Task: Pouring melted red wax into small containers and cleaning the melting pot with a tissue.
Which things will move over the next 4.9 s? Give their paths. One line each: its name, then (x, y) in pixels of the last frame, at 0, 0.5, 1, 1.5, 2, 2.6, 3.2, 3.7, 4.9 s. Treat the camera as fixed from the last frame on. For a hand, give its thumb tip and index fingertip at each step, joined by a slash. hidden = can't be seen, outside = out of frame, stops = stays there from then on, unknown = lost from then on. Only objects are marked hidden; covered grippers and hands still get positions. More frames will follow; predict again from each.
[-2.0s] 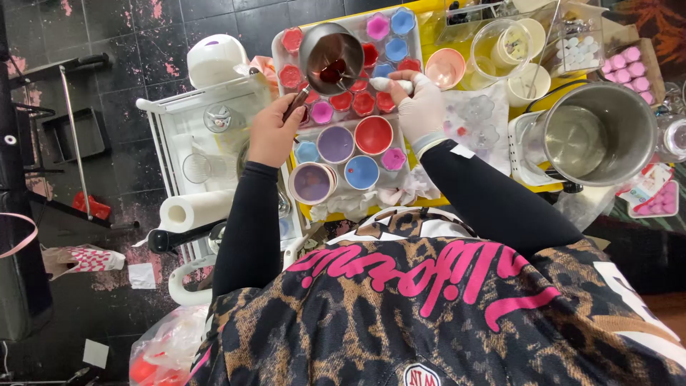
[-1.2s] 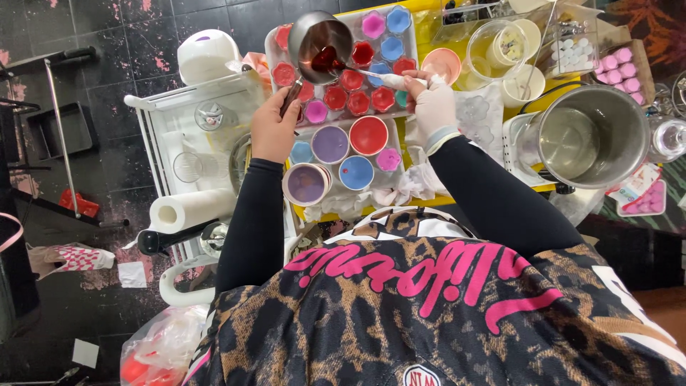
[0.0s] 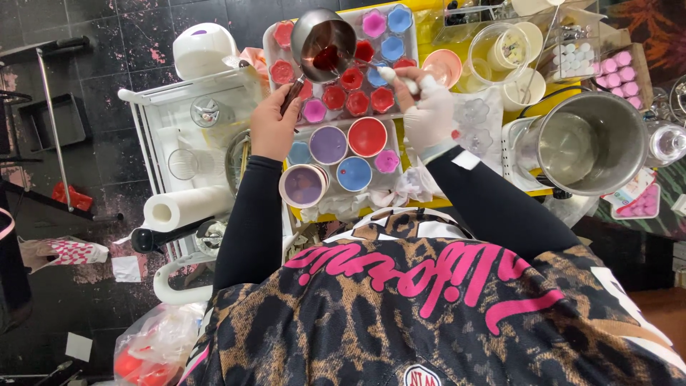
thin metal spoon: (370, 65) (354, 72) (355, 74) (358, 73) (368, 72) (373, 79) (358, 68) (368, 75) (354, 77)
right hand: (396, 82)/(398, 75) (374, 87)/(376, 78) (380, 82)/(381, 75) (389, 80)/(388, 77) (408, 83)/(405, 79) (401, 101)/(404, 92) (389, 78)/(390, 71) (409, 85)/(406, 80) (381, 89)/(385, 83)

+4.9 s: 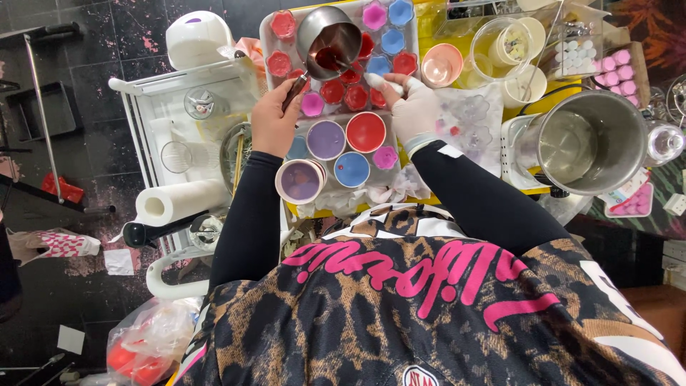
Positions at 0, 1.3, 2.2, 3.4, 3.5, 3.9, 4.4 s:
thin metal spoon: (355, 72) (373, 73) (364, 70) (362, 61) (358, 66) (361, 68) (370, 77)
right hand: (382, 85)/(386, 79) (406, 95)/(409, 84) (403, 82)/(400, 78) (386, 78)/(389, 70) (384, 80)/(388, 72) (393, 81)/(392, 76) (400, 97)/(404, 86)

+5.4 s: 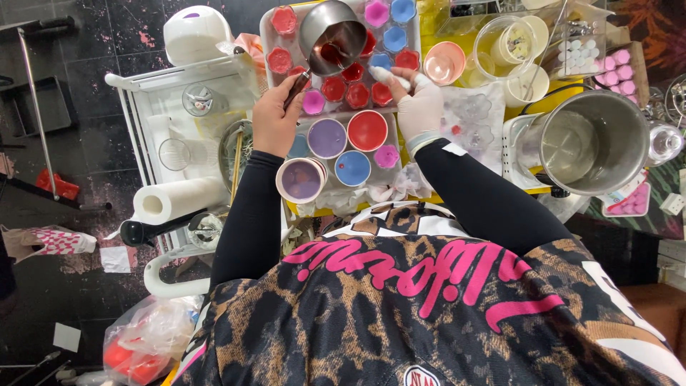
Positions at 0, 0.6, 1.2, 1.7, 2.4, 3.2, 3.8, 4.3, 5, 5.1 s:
small steel melting pot with brown handle: (332, 38) (327, 36) stops
thin metal spoon: (360, 64) (371, 67) (376, 74) (379, 79) (379, 77) (375, 75) (374, 77) (379, 76) (378, 60) (369, 54)
right hand: (389, 79)/(392, 71) (410, 81)/(407, 75) (404, 100)/(406, 91) (409, 91)/(411, 83) (412, 84)/(412, 81) (407, 85)/(408, 79) (408, 86)/(407, 80) (417, 82)/(416, 76) (423, 71)/(425, 65) (407, 71)/(409, 63)

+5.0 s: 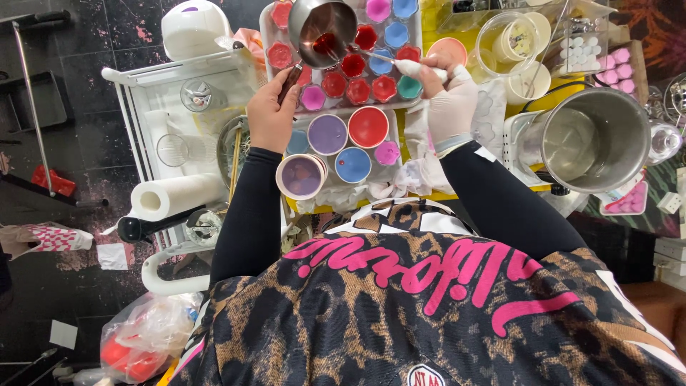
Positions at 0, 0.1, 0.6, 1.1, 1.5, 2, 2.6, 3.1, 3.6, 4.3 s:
small steel melting pot with brown handle: (323, 32) (323, 32) (331, 34) (331, 33) (332, 34) (333, 36) (333, 36) (332, 36) (338, 36) (339, 36)
thin metal spoon: (379, 57) (371, 51) (363, 55) (363, 54) (346, 59) (355, 61) (353, 62) (351, 64) (360, 62) (367, 63)
right hand: (425, 68)/(426, 62) (409, 67)/(411, 60) (387, 73)/(389, 63) (386, 70)/(390, 62) (374, 86)/(368, 75) (384, 84)/(374, 72) (380, 82)/(372, 67) (373, 85)/(366, 71) (384, 79)/(384, 67) (393, 77)/(396, 67)

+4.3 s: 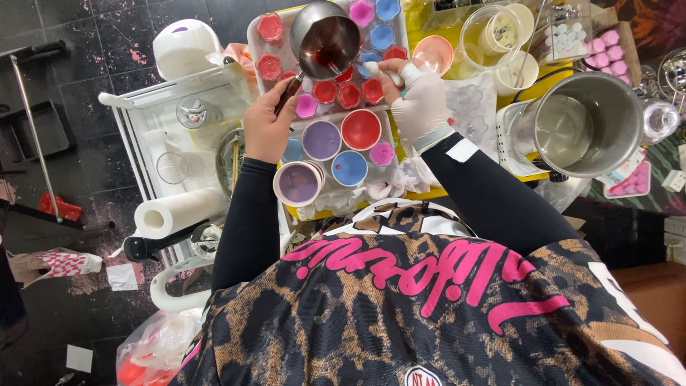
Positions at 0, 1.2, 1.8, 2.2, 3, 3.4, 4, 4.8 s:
small steel melting pot with brown handle: (324, 41) (317, 63) stops
thin metal spoon: (353, 65) (351, 72) (335, 75) (336, 75) (342, 70) (337, 73) (335, 75) (338, 69)
left hand: (296, 97)/(291, 77) (287, 117)/(282, 97) stops
right hand: (380, 78)/(382, 67) (382, 92)/(380, 79) (369, 94)/(350, 77) (376, 94)/(352, 78) (372, 82)/(360, 69) (368, 88)/(355, 73) (366, 88)/(351, 73) (370, 83)/(354, 67)

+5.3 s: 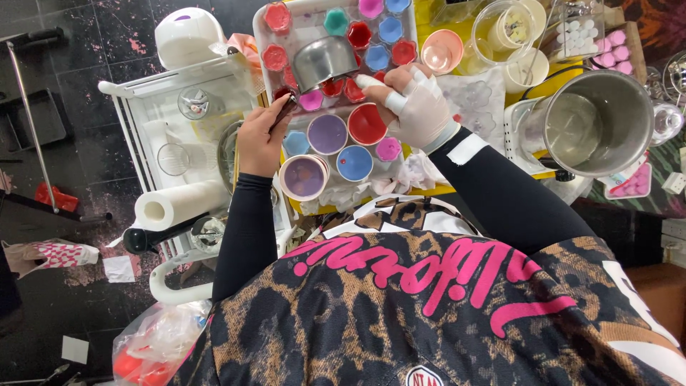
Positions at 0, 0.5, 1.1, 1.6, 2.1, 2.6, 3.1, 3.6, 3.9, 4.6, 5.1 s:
thin metal spoon: (348, 76) (354, 78) (358, 86) (358, 83) (356, 95) (358, 86) (356, 85) (360, 80) (358, 93) (359, 101) (365, 97)
right hand: (382, 98)/(363, 82) (383, 104)/(368, 85) (388, 113)/(375, 102) (386, 109)/(372, 95) (388, 119)/(377, 109) (389, 112)/(375, 101) (388, 114)/(372, 101) (390, 108)/(372, 92) (389, 124)/(374, 111) (392, 134)/(377, 118) (395, 129)/(384, 118)

